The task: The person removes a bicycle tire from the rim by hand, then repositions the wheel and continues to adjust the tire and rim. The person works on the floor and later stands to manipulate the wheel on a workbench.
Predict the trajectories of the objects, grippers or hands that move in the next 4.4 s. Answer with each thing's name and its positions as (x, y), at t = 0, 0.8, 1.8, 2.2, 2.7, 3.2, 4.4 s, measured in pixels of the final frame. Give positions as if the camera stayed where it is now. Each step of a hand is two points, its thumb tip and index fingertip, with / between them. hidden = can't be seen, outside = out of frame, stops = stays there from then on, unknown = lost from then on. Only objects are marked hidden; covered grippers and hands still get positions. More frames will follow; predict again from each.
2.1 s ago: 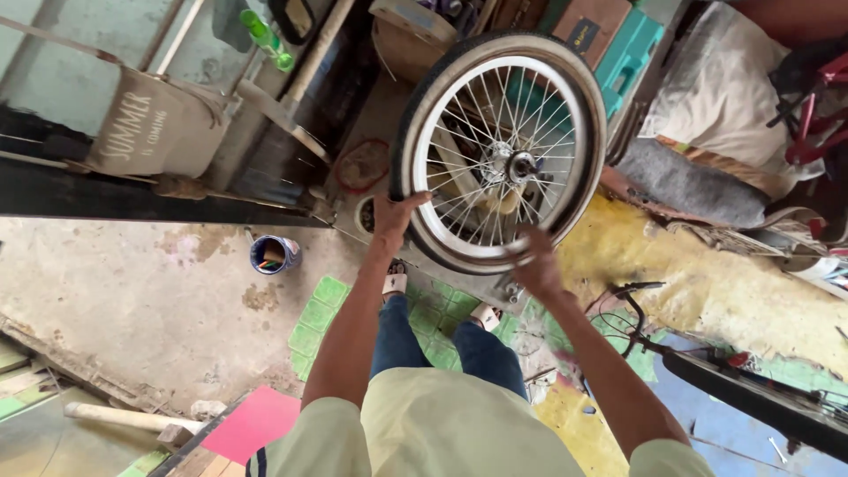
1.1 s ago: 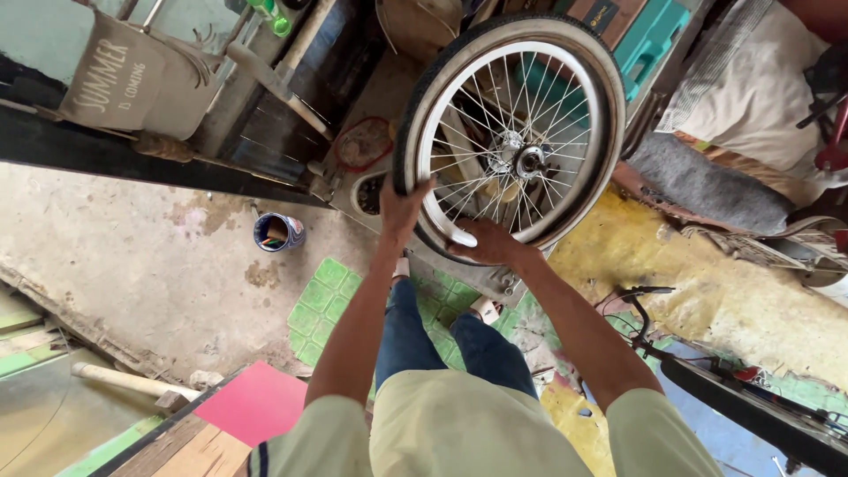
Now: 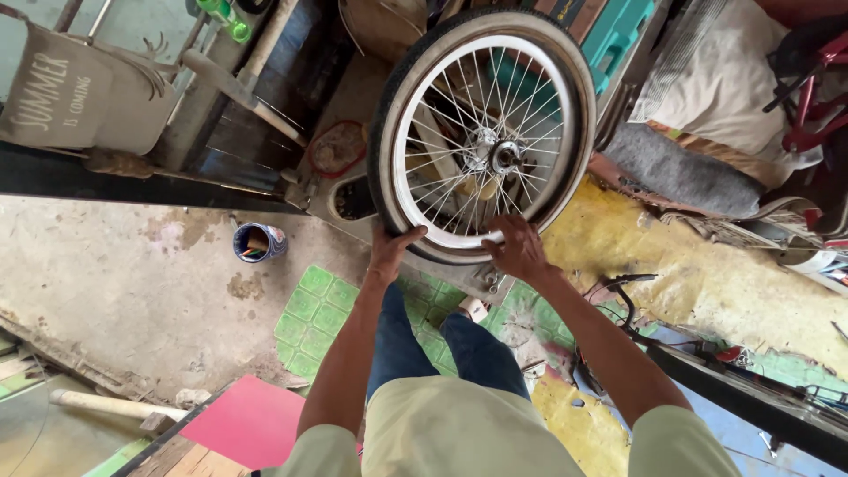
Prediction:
left hand: (425, 228)/(416, 212) (428, 227)/(421, 221) (427, 232)/(420, 225) (427, 231)/(420, 221) (445, 247)/(437, 239) (443, 245)/(438, 237) (390, 157)/(386, 171)
right hand: (481, 241)/(486, 224) (471, 261)/(474, 231) (482, 269)/(487, 245) (484, 267)/(484, 251) (478, 258)/(481, 231) (461, 257)/(468, 234) (463, 259)/(471, 244)

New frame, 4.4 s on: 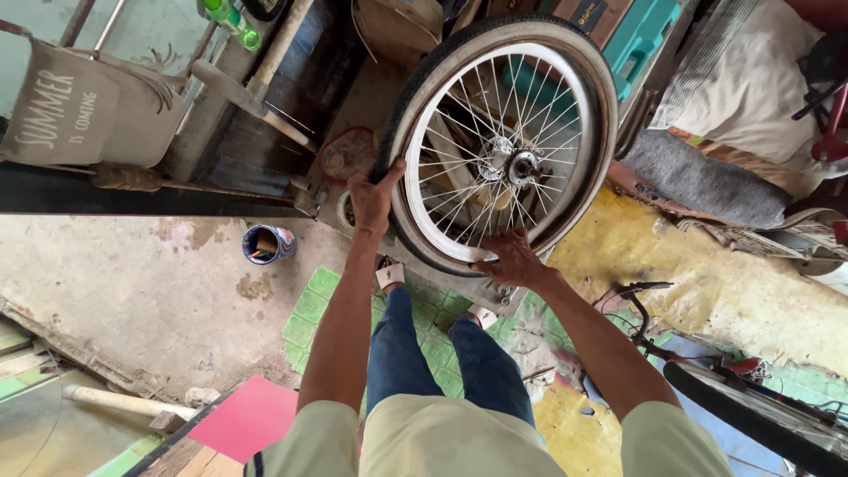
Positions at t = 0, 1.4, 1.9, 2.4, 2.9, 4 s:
left hand: (401, 164)/(397, 178) (415, 98)/(401, 97) (421, 106)/(419, 115) (436, 93)/(409, 89) (427, 84)/(415, 87) (440, 60)/(429, 38)

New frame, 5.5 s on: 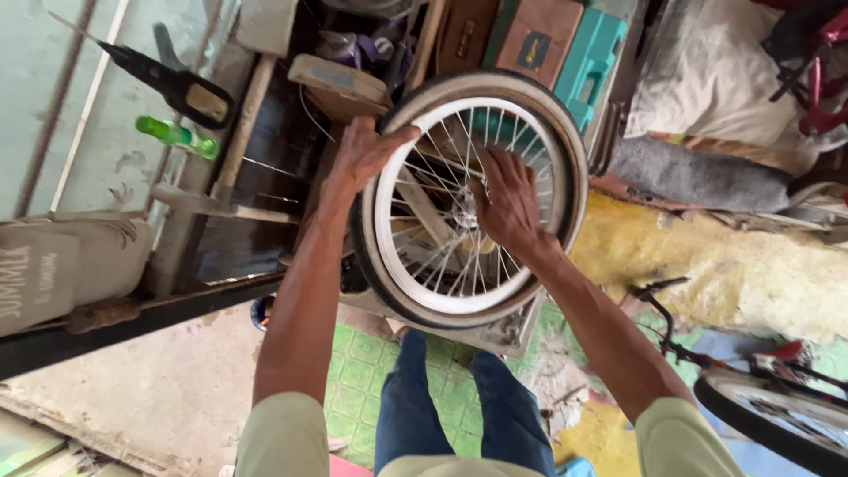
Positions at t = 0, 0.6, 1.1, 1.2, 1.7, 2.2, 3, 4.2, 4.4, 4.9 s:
left hand: (418, 135)/(381, 154) (424, 134)/(391, 157) (429, 153)/(393, 149) (428, 154)/(393, 150) (426, 132)/(392, 155) (424, 128)/(388, 153) (417, 123)/(405, 141) (422, 116)/(408, 146) (426, 118)/(398, 153) (430, 124)/(392, 142)
right hand: (478, 182)/(483, 153) (465, 152)/(471, 106) (459, 142)/(466, 96) (458, 137)/(465, 94) (459, 139)/(466, 93) (456, 148)/(449, 105) (464, 120)/(482, 77) (450, 107)/(442, 75) (452, 118)/(457, 102) (538, 131)/(574, 90)

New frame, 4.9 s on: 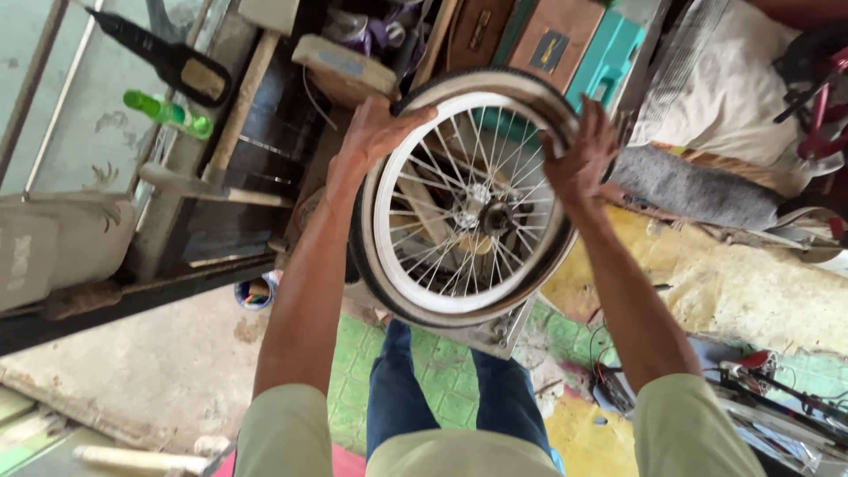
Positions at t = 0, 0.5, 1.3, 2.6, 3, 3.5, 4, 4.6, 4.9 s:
left hand: (435, 116)/(394, 131) (426, 147)/(377, 101) (400, 148)/(356, 114) (401, 143)/(355, 98) (400, 144)/(369, 98) (397, 143)/(365, 102) (402, 140)/(363, 95) (390, 143)/(356, 101) (386, 149)/(356, 112)
right hand: (544, 133)/(584, 95) (538, 243)/(591, 227) (502, 305)/(495, 305) (527, 302)/(529, 277) (525, 296)/(525, 274) (527, 295)/(523, 269) (531, 298)/(518, 287) (523, 306)/(528, 282) (526, 296)/(580, 268)

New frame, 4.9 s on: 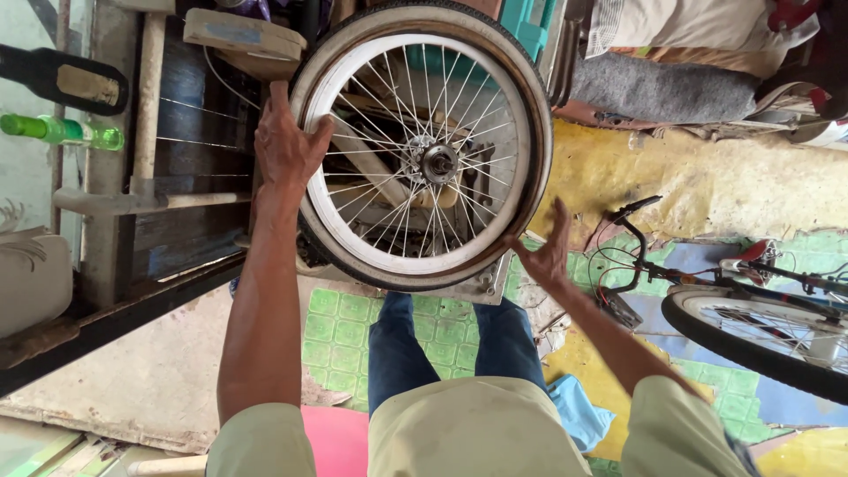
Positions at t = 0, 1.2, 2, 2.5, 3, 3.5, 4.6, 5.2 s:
spoked bicycle wheel with tire: (420, 146) (421, 143) (413, 148) (397, 150) (391, 154) (402, 154) (402, 149) (406, 138)
left hand: (330, 119)/(287, 85) (330, 111)/(303, 118) (413, 201)/(408, 166) (510, 217)/(501, 219) (509, 218)/(504, 209) (515, 218)/(513, 212) (517, 231)/(515, 212) (502, 223)/(499, 183)
right hand: (507, 239)/(557, 199) (513, 229)/(497, 213) (526, 220)/(504, 211) (512, 221)/(497, 212) (507, 226)/(493, 217) (542, 185)/(528, 173) (517, 191)/(530, 160) (508, 200)/(512, 190)

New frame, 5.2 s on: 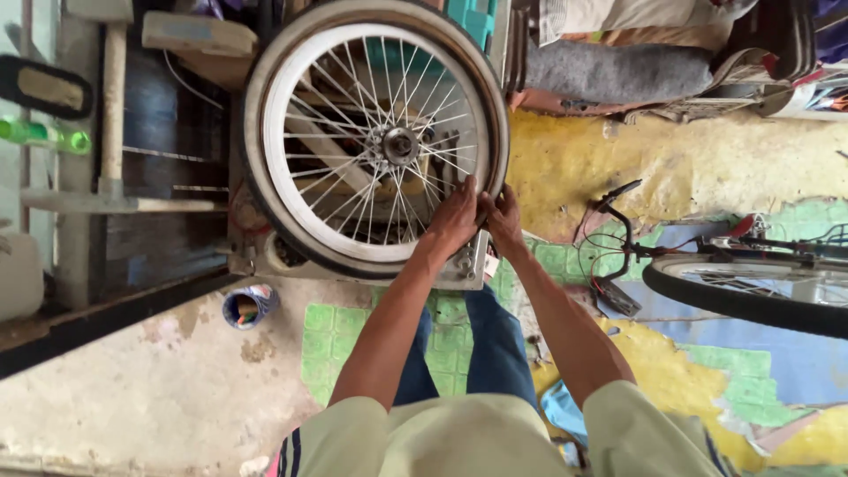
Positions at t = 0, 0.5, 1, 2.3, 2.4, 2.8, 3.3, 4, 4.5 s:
left hand: (480, 212)/(472, 172) (469, 206)/(469, 157) (465, 219)/(468, 162) (454, 249)/(464, 202) (450, 256)/(463, 204) (451, 268)/(461, 213) (449, 264)/(460, 213) (445, 255)/(458, 219) (468, 243)/(458, 222)
right hand: (480, 186)/(485, 177) (480, 183)/(481, 184) (483, 185)/(481, 189) (497, 201)/(487, 192) (495, 210)/(488, 199) (496, 218)/(483, 204) (482, 232)/(474, 223) (483, 214)/(514, 183) (478, 214)/(478, 205)

